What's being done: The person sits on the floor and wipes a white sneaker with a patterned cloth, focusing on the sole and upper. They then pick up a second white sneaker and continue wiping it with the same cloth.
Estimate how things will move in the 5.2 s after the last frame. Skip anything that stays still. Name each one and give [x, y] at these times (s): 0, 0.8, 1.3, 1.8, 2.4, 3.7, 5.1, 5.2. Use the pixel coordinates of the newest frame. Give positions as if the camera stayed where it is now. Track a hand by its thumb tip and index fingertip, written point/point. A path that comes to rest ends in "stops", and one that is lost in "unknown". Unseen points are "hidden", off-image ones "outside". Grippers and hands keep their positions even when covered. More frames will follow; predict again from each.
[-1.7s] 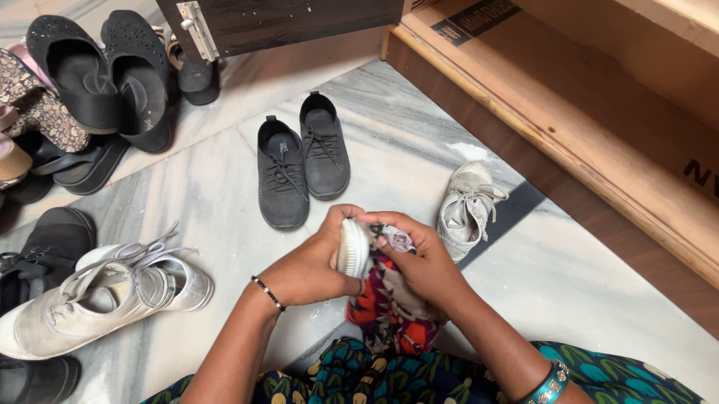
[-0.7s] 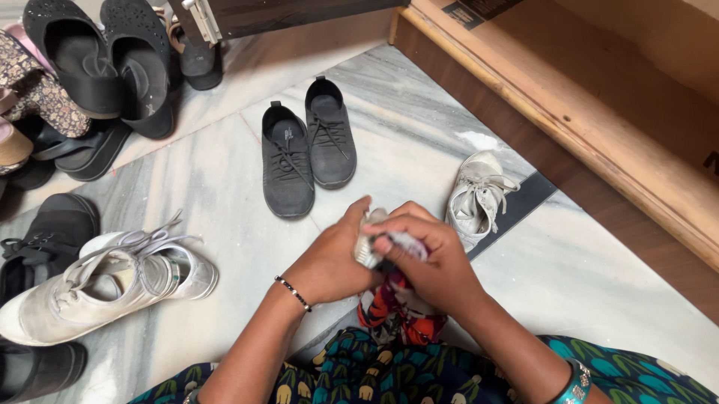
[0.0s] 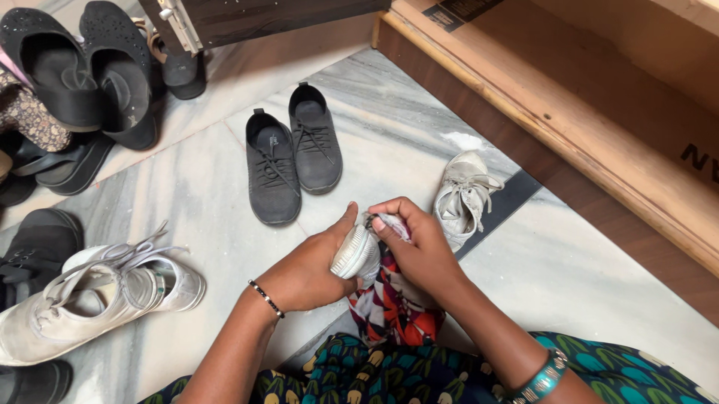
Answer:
white lace-up sneaker: [358, 254] [364, 264] [369, 266] [347, 221] [346, 220] [347, 228] stops
red patterned cloth: [393, 301] [398, 310] [400, 317] [395, 291] [376, 298] stops
left hand: [362, 288]/[351, 200] [352, 293]/[374, 208] [360, 300]/[387, 227] [339, 215]/[320, 182] [317, 209]/[337, 202] [365, 260]/[343, 222] [362, 253]/[342, 214] [363, 255]/[343, 215]
right hand: [372, 223]/[367, 214] [380, 223]/[376, 234] [389, 249]/[389, 244] [403, 204]/[398, 206] [366, 227]/[365, 205] [366, 241]/[360, 222] [360, 239]/[357, 230] [363, 235]/[361, 229]

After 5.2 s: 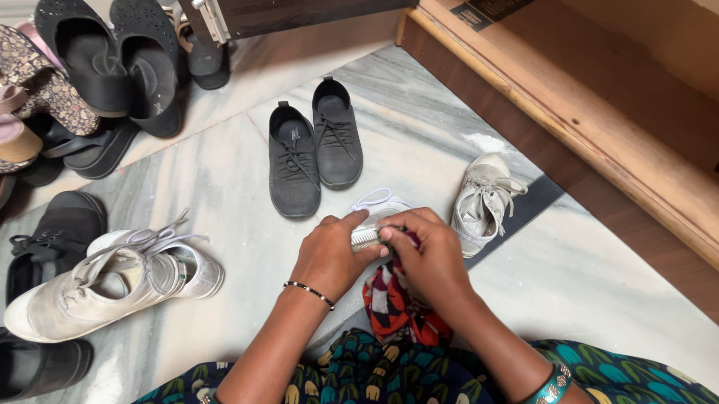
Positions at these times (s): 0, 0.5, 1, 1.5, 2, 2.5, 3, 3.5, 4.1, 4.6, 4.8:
right hand: [386, 234]/[384, 227] [389, 231]/[389, 225] [389, 232]/[390, 224] [393, 227]/[395, 222] [396, 226]/[398, 220] [394, 226]/[398, 222] [397, 226]/[401, 221] [395, 227]/[398, 223] [397, 227]/[400, 225] [398, 226]/[399, 225] [381, 241]/[383, 235]

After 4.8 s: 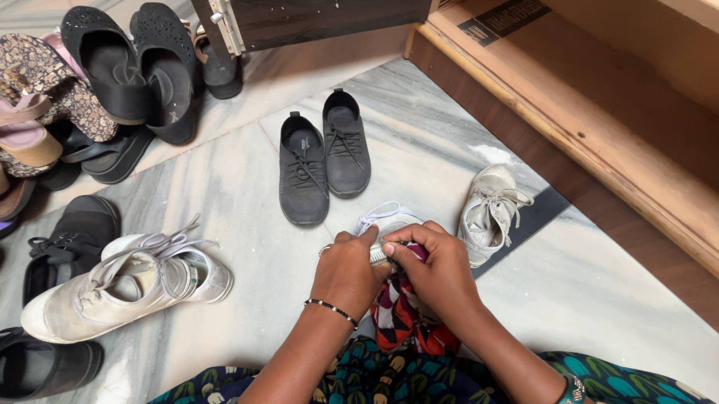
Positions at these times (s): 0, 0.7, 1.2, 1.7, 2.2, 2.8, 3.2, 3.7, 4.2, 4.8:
red patterned cloth: [403, 314] [410, 313] [414, 311] [417, 309] [404, 318] [405, 319] stops
left hand: [391, 272]/[372, 227] [389, 270]/[369, 229] [388, 269]/[374, 228] [377, 268]/[372, 233] [382, 273]/[373, 229] [380, 274]/[373, 228] [379, 278]/[375, 232] [369, 270]/[375, 234] stops
right hand: [390, 251]/[392, 245] [406, 244]/[399, 231] [414, 235]/[410, 227] [430, 231]/[425, 225] [391, 252]/[382, 241] [387, 254]/[380, 246] [399, 252]/[388, 245] [391, 257]/[386, 250] [393, 255]/[391, 248] [391, 255]/[393, 244]

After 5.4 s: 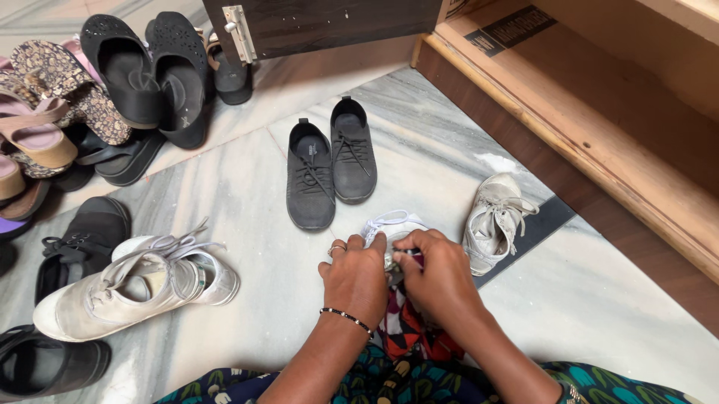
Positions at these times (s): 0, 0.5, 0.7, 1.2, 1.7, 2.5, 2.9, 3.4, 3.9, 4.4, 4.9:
right hand: [399, 254]/[400, 246] [404, 250]/[405, 243] [393, 262]/[390, 251] [395, 257]/[396, 248] [404, 248]/[406, 241] [387, 260]/[391, 254] [406, 245]/[408, 240] [401, 252]/[400, 245] [402, 264]/[398, 254] [401, 261]/[412, 257] [403, 255]/[414, 255]

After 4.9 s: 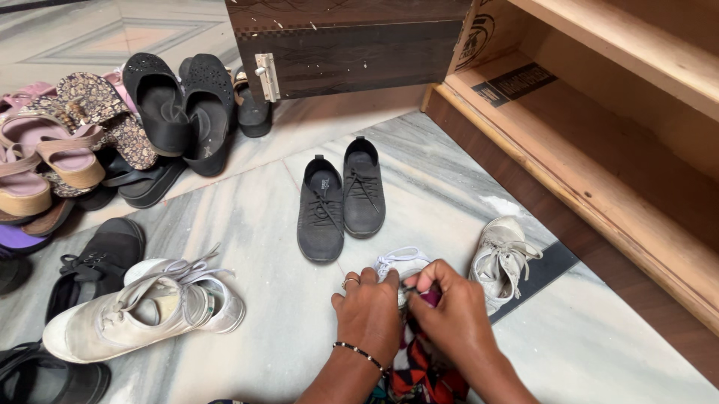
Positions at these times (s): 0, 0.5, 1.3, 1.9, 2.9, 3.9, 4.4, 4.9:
white lace-up sneaker: [401, 272] [400, 272] [400, 272] [401, 279] [396, 277] [390, 282] [388, 278] [385, 277]
left hand: [385, 311]/[391, 274] [385, 307]/[389, 275] [387, 311]/[388, 278] [393, 316]/[388, 279] [387, 314]/[382, 273] [373, 310]/[374, 265] [375, 298]/[391, 259] [383, 304]/[394, 261]
right hand: [411, 292]/[422, 293] [410, 295]/[426, 298] [409, 291]/[427, 294] [416, 286]/[434, 291] [417, 284]/[435, 290] [431, 281]/[439, 275] [416, 282]/[413, 276] [410, 285]/[408, 279]

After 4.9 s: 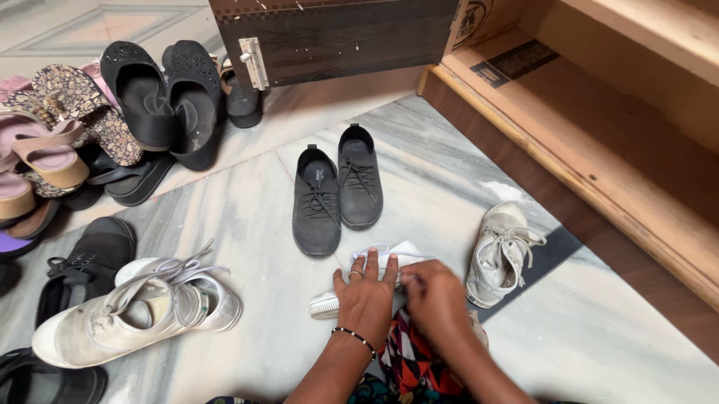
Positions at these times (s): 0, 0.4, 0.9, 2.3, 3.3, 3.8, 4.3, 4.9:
white lace-up sneaker: [383, 272] [384, 273] [383, 276] [373, 272] [375, 274] [374, 268] [371, 273] [369, 274]
red patterned cloth: [412, 353] [423, 347] [414, 352] [424, 347] [418, 350] [433, 347] [411, 351] [410, 353]
left hand: [382, 299]/[392, 255] [382, 307]/[393, 257] [383, 300]/[355, 249] [366, 316]/[346, 275] [366, 315]/[344, 276] [356, 311]/[336, 283] [353, 313]/[338, 283] [348, 309]/[337, 282]
right hand: [410, 278]/[407, 272] [432, 260]/[432, 255] [404, 275]/[402, 268] [375, 299]/[365, 291] [426, 268]/[421, 260] [360, 309]/[351, 294] [402, 275]/[395, 268] [401, 275]/[396, 266]

